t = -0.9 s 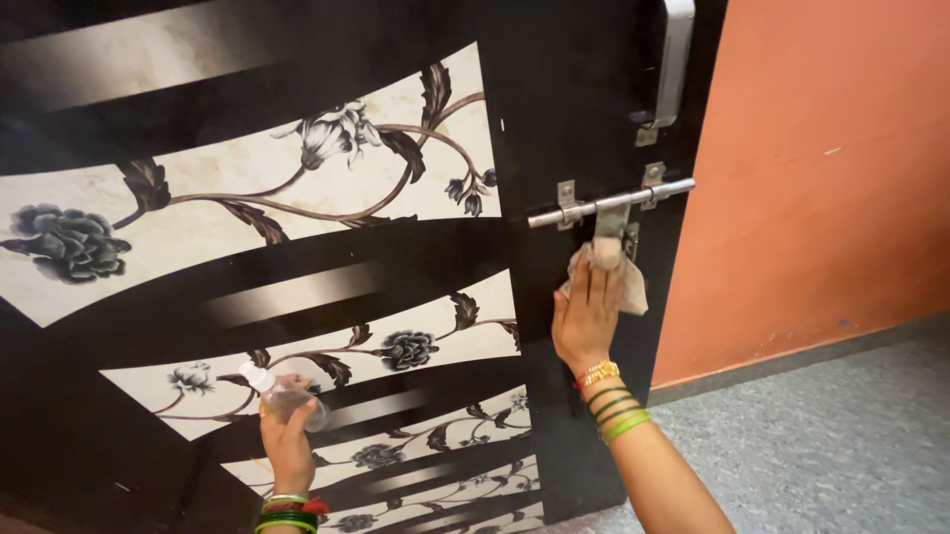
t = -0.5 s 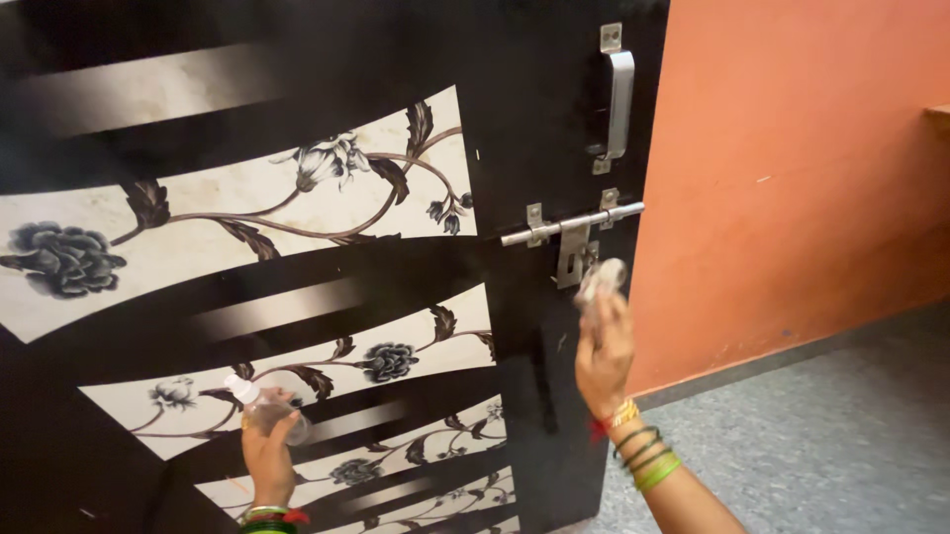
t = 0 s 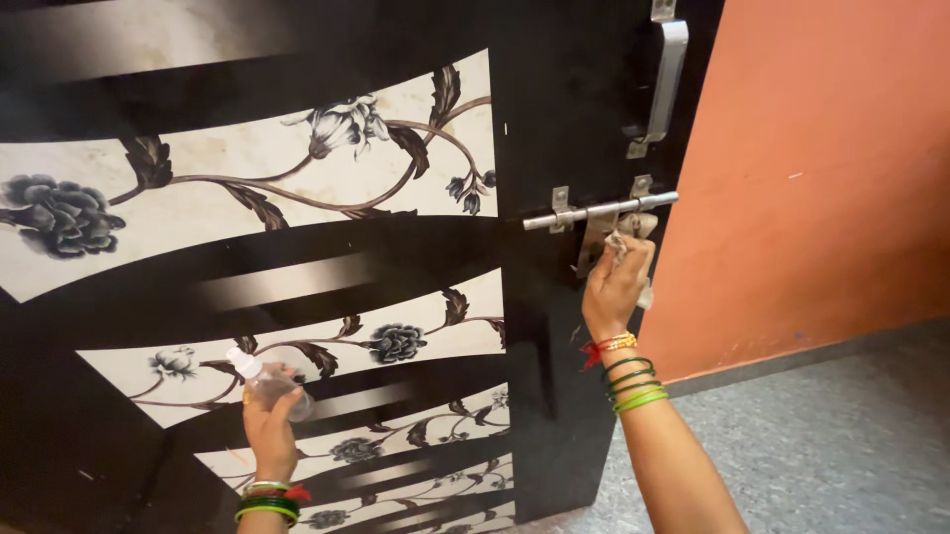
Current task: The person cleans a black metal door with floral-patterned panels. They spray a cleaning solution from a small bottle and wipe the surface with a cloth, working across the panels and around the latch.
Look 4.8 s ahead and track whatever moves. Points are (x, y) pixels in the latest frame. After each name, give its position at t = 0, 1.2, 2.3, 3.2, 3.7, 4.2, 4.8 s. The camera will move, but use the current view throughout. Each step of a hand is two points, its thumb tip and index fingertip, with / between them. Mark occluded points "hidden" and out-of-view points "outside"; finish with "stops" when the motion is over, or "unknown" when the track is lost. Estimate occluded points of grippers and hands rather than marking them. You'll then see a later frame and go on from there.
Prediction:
beige cleaning cloth: (631, 245) (599, 216) (683, 107) (685, 136) (665, 85) (663, 123) (651, 105)
right hand: (610, 246)/(617, 238) (588, 232)/(567, 217) (658, 153)/(679, 106) (676, 120)/(684, 116) (672, 48)/(690, 44) (665, 106)/(688, 86) (654, 66)/(686, 39)

